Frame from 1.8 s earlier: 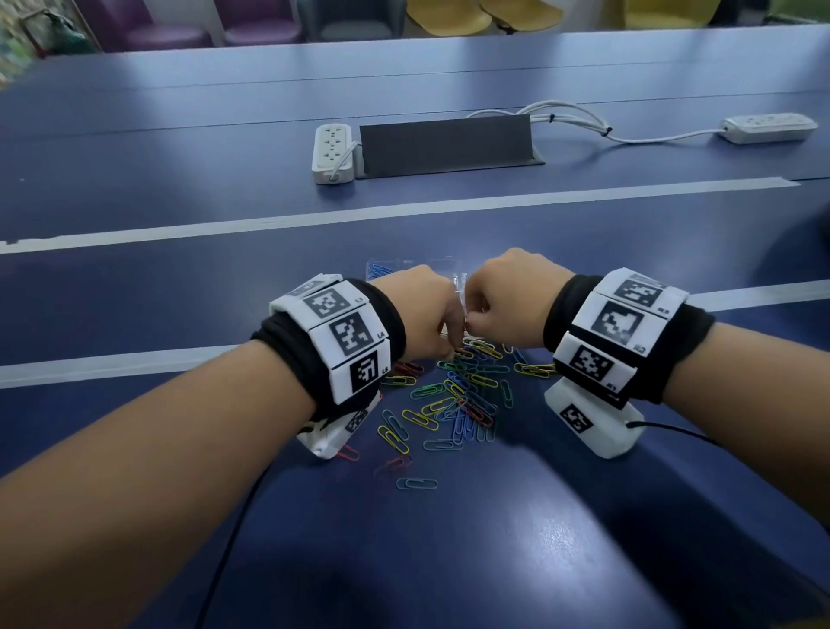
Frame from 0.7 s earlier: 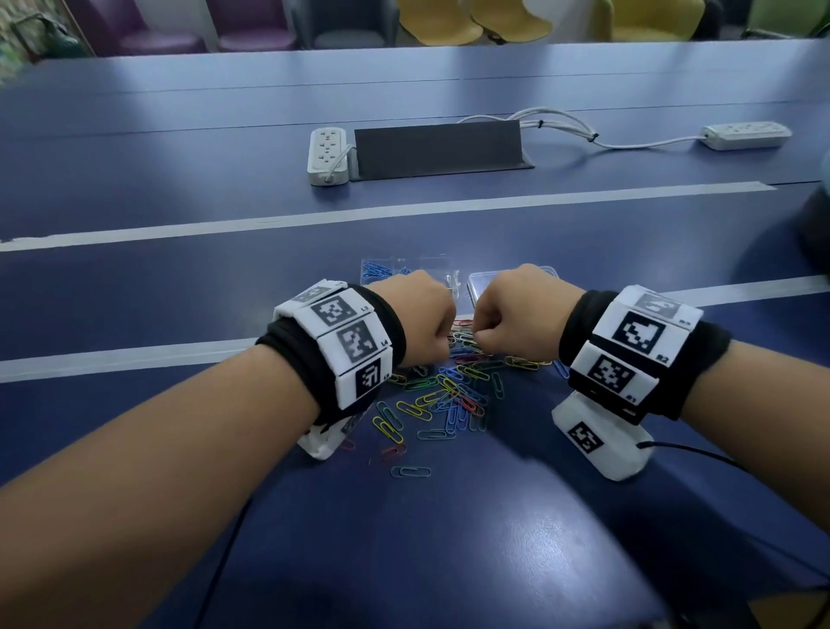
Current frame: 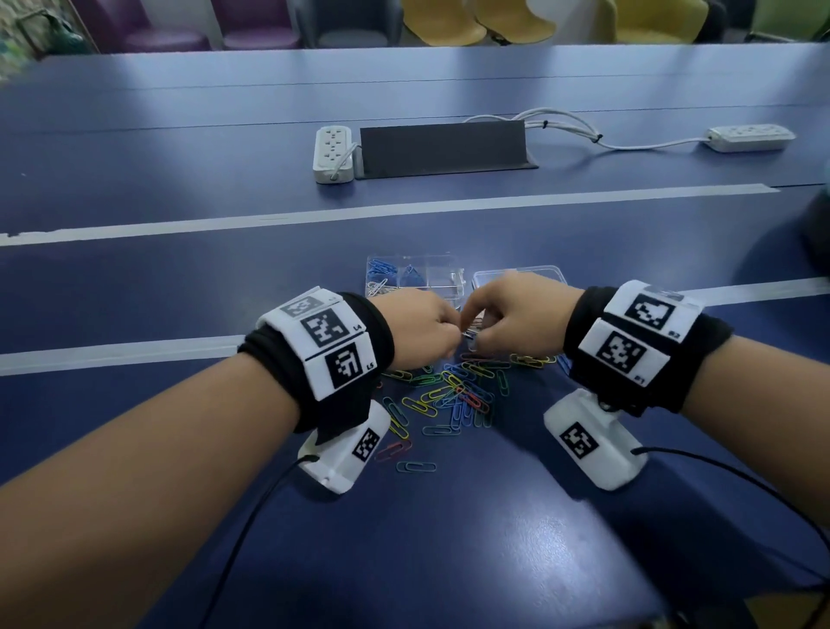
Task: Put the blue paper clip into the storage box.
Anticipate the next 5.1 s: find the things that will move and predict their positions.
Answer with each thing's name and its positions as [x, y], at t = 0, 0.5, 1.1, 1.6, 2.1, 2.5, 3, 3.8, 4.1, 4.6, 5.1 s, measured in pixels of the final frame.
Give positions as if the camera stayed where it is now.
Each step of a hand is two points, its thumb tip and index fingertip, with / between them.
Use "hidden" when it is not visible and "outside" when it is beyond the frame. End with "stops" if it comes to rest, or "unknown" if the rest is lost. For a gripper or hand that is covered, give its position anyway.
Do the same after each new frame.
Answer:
left hand: [450, 330]/[453, 352] [458, 358]/[460, 364] [451, 340]/[458, 355] [466, 364]/[459, 361] [463, 381]/[449, 371] [429, 319]/[413, 311] [413, 253]/[401, 256] [419, 258]/[441, 250] [449, 262]/[458, 257] [470, 405]/[482, 388] [457, 413]/[480, 388]
right hand: [476, 338]/[455, 339] [469, 398]/[485, 397] [500, 359]/[496, 358] [482, 317]/[501, 327] [461, 307]/[466, 315] [455, 272]/[432, 277] [414, 239]/[406, 229] [502, 236]/[482, 234] [510, 331]/[530, 325] [500, 344]/[514, 339] [509, 348]/[523, 343]

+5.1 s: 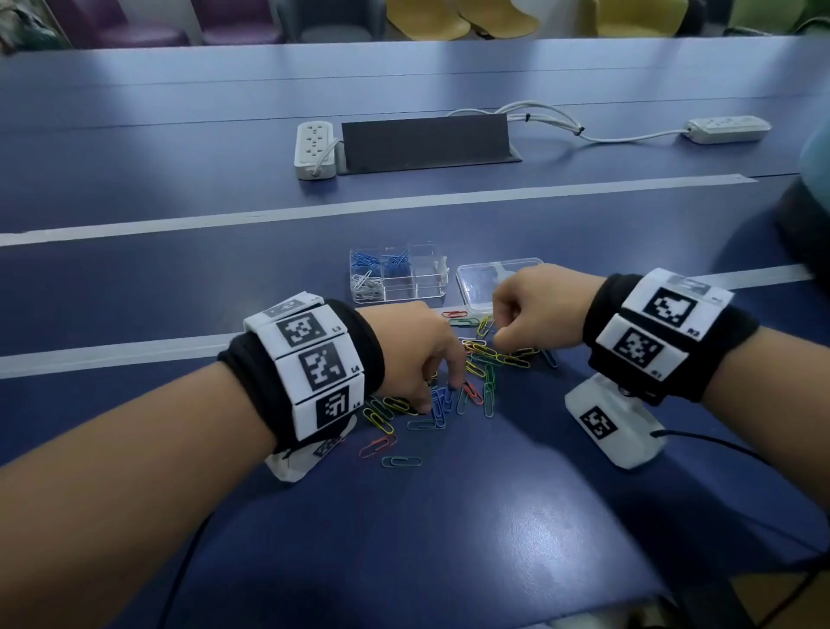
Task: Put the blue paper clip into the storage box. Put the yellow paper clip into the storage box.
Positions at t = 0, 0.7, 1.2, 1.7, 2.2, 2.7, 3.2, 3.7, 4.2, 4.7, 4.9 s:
bunch of blue paper clips: [441, 401] [444, 370] [400, 328] [384, 284] [370, 247] hidden hidden hidden hidden hidden hidden
left hand: [441, 408]/[465, 382] [440, 379]/[452, 364] [398, 325]/[406, 335] [300, 319]/[327, 327] [350, 255]/[383, 248] [392, 244]/[421, 233] [391, 250]/[397, 235] [387, 245]/[387, 230] [388, 234]/[390, 242] [387, 239]/[393, 232] [396, 269]/[394, 270]
right hand: [493, 341]/[507, 336] [533, 357]/[533, 353] [493, 333]/[465, 334] [380, 399]/[395, 395] [385, 410]/[425, 400] [417, 391]/[431, 396] [415, 264]/[398, 265] [400, 242]/[397, 239] [403, 233]/[386, 233] [405, 238]/[387, 238] [431, 284]/[419, 289]

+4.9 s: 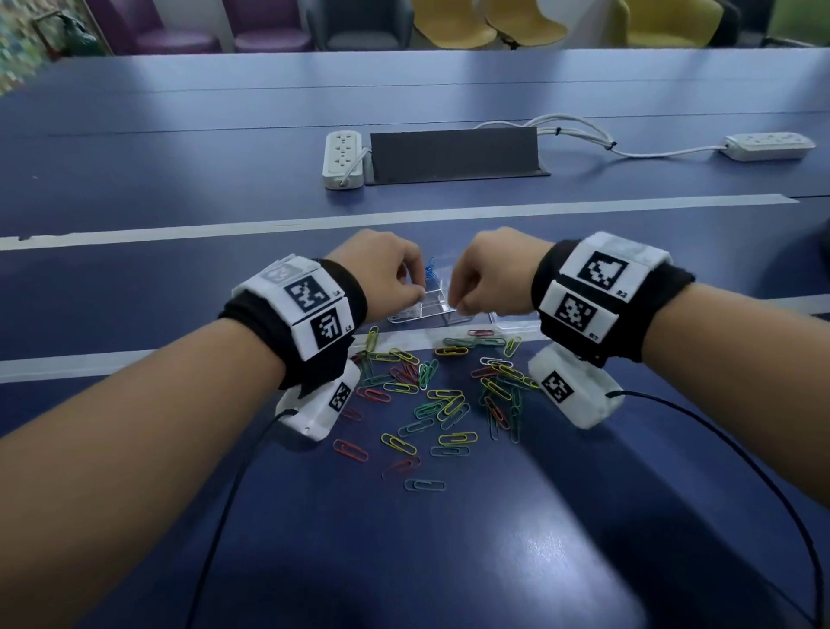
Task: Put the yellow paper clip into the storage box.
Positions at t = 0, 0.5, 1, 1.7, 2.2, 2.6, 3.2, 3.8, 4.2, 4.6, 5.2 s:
yellow paper clip: [371, 340] [371, 340] [371, 340] [371, 340] [371, 340] [372, 339] hidden hidden [333, 318] hidden hidden
yellow paper clip: hidden hidden hidden hidden [387, 358] [387, 358] [387, 358] [371, 353] [354, 344] hidden hidden
left hand: [424, 286]/[422, 286] [419, 350]/[422, 343] [398, 348]/[417, 340] [404, 352]/[407, 351] [359, 315]/[368, 322] [379, 341]/[382, 325] [381, 337]/[385, 330] [371, 346]/[369, 347] [347, 343]/[358, 338] [328, 345]/[328, 347] [323, 366]/[315, 361]
right hand: [459, 302]/[446, 307] [450, 341]/[450, 347] [449, 344]/[461, 334] [437, 375]/[427, 371] [441, 380]/[433, 387] [434, 391]/[439, 379] [444, 361]/[430, 366] [430, 371]/[446, 372] [431, 375]/[436, 370] [429, 356]/[427, 362] [386, 331]/[365, 348]

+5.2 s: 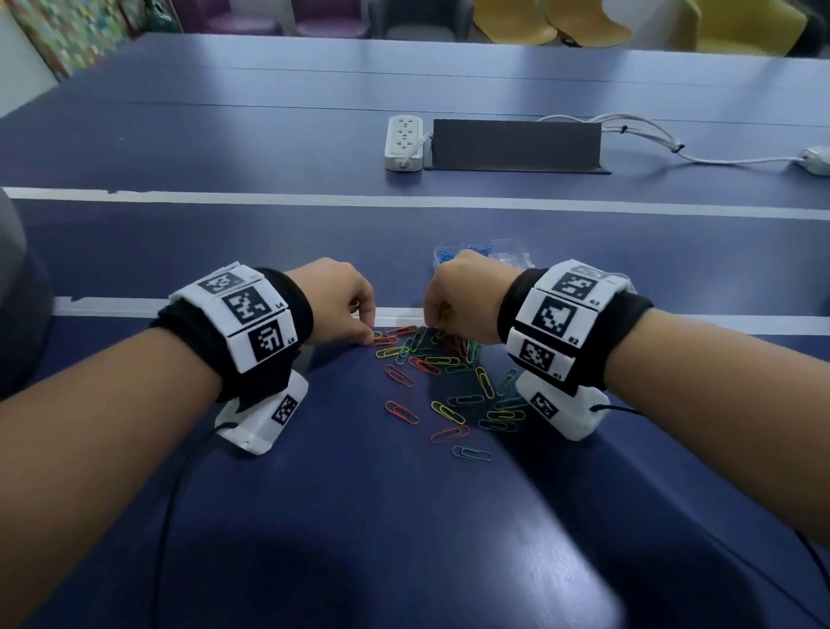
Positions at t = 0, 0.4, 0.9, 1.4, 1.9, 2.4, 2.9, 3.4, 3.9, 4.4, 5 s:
yellow paper clip: [373, 336] [377, 312] hidden hidden hidden hidden hidden hidden hidden hidden hidden
yellow paper clip: [484, 381] [484, 381] [484, 381] [484, 381] [484, 381] [484, 381] [486, 389] [511, 359] hidden hidden hidden
bunch of yellow paper clips: hidden hidden hidden hidden hidden [581, 369] [581, 369] [581, 369] [581, 369] [602, 342] [597, 353]
left hand: [379, 332]/[371, 327] [377, 309]/[379, 307] [429, 259]/[448, 268] [496, 261]/[508, 220] [490, 243]/[501, 205] [455, 347]/[455, 340] [488, 387]/[495, 374] [498, 355]/[502, 352] [549, 307]/[544, 315] [588, 327]/[566, 321] [572, 337]/[577, 339]
right hand: [443, 305]/[419, 320] [440, 309]/[418, 322] [471, 287]/[455, 292] [504, 264]/[497, 250] [509, 260]/[490, 248] [533, 348]/[533, 354] [553, 330]/[547, 335] [544, 358]/[538, 349] [600, 329]/[590, 349] [598, 351]/[577, 351] [584, 384]/[595, 368]

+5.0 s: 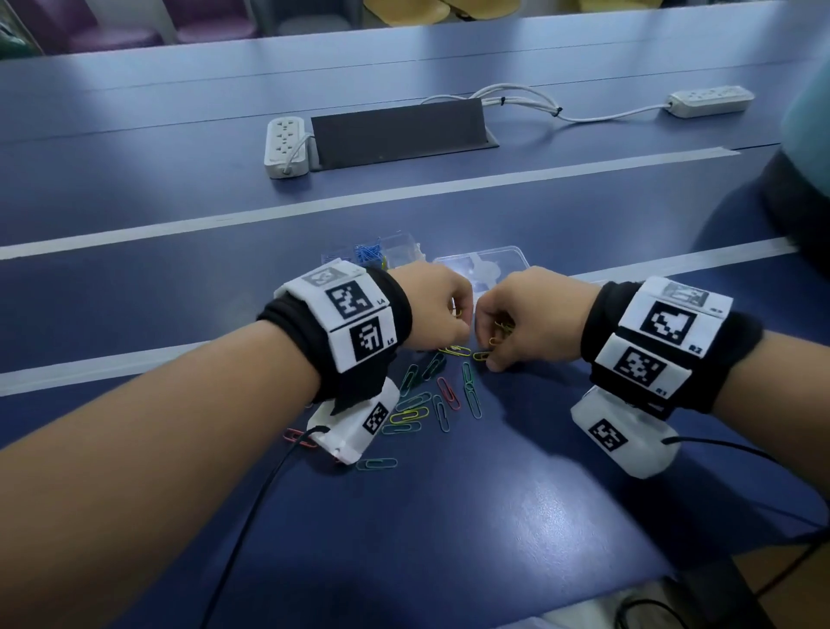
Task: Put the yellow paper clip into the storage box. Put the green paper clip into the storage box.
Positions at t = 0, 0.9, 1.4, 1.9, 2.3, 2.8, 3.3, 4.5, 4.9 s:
left hand: [463, 322]/[469, 323] [376, 262]/[381, 249] [377, 265]/[376, 220] [369, 248]/[378, 201] [343, 250]/[375, 229] [344, 263]/[371, 238] [325, 369]/[328, 360] [283, 361]/[297, 355] [289, 357]/[312, 361]
right hand: [483, 365]/[487, 349] [410, 259]/[388, 259] [374, 229]/[371, 232] [410, 232]/[388, 236] [388, 253]/[375, 256] [409, 259]/[367, 259] [359, 341]/[355, 350] [322, 364]/[311, 357] [345, 341]/[345, 357]

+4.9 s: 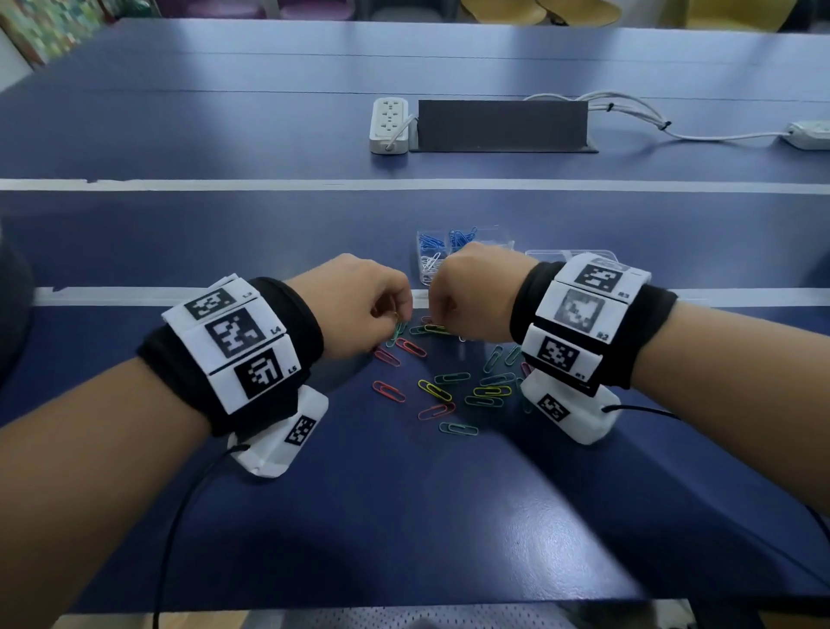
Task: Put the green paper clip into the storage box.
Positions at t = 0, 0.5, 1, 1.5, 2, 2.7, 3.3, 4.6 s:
yellow paper clip: [434, 389] [438, 391] [448, 352] [441, 337] hidden hidden hidden hidden
yellow paper clip: [438, 329] [441, 323] [515, 379] [508, 371] hidden hidden hidden hidden
left hand: [391, 315]/[410, 323] [436, 388]/[437, 375] [436, 353]/[431, 350] [427, 331]/[444, 323] [457, 235]/[478, 239] [463, 237]/[483, 192] [446, 229]/[460, 218] [469, 330]/[480, 315]
right hand: [440, 311]/[435, 327] [444, 319]/[445, 327] [507, 387]/[485, 389] [503, 385]/[482, 367] [475, 239]/[478, 256] [493, 248]/[475, 245] [472, 235]/[457, 228] [532, 324]/[530, 330]

